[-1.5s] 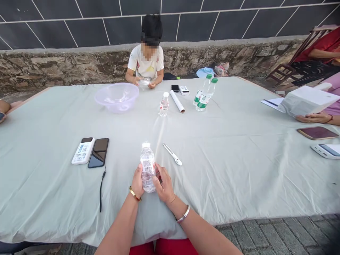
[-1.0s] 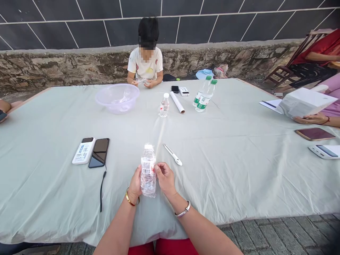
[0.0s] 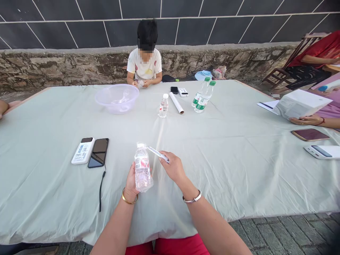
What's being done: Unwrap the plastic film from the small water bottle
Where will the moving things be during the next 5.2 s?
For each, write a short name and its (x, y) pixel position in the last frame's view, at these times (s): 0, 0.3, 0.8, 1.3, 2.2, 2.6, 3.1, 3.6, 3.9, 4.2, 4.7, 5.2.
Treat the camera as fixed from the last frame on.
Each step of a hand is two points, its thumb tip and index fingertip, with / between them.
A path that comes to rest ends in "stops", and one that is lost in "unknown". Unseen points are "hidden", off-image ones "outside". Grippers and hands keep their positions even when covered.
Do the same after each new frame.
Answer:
small clear water bottle with red and white label: (142, 168) (140, 166) (143, 167) (140, 167) (153, 161) (156, 164) (160, 165) (166, 153) (166, 141) (177, 139) stops
clear plastic film: (143, 171) (141, 169) (144, 171) (143, 174) (140, 160) (141, 162) (132, 169) (135, 169) (135, 169) (138, 163) (145, 184) (143, 193)
white utility knife: (159, 154) (165, 187) (175, 156) (180, 158) stops
left hand: (136, 161)/(146, 163) (133, 160)/(143, 162) (137, 161)/(147, 162) (132, 160)/(144, 159) (146, 171)/(147, 165) (139, 161)/(138, 162) (113, 159)/(114, 161) (122, 163)/(123, 165) (127, 162)/(127, 165) (143, 164)/(145, 166) (162, 180)/(164, 184) (145, 162)/(146, 164)
right hand: (161, 158)/(158, 154) (169, 188)/(163, 186) (178, 160)/(177, 154) (155, 180)/(159, 187) (152, 185)/(138, 183) (142, 195)/(138, 191) (159, 166)/(164, 150) (164, 157)/(174, 140) (161, 147)/(168, 135) (171, 143)/(184, 133) (164, 151)/(141, 149) (143, 200)/(137, 174)

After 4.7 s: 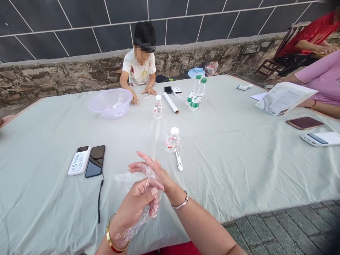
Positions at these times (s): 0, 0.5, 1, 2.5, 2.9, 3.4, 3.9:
small clear water bottle with red and white label: (172, 141) (172, 141) (172, 141) (172, 141) (172, 141) (161, 114) (158, 102)
clear plastic film: (141, 191) (141, 201) (147, 186) (142, 179) (140, 179) (144, 182) hidden
left hand: (157, 185)/(160, 189) (140, 168)/(142, 170) (141, 194)/(129, 160) (142, 170)/(140, 168) (137, 164)/(135, 165) (141, 164)/(140, 166) unknown
right hand: (158, 155)/(136, 154) (141, 207)/(134, 180) (162, 189)/(158, 192) (141, 190)/(136, 176) (173, 151)/(183, 142) (158, 121)/(164, 119) (156, 111)/(165, 109)

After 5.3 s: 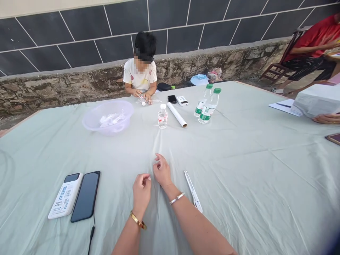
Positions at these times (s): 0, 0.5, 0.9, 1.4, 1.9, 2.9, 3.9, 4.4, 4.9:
left hand: (152, 177)/(152, 175) (156, 198)/(160, 193) (153, 205)/(154, 196) (154, 212)/(150, 195) stops
right hand: (156, 164)/(155, 154) (162, 175)/(159, 164) (157, 185)/(153, 174) (154, 197)/(158, 181) unknown

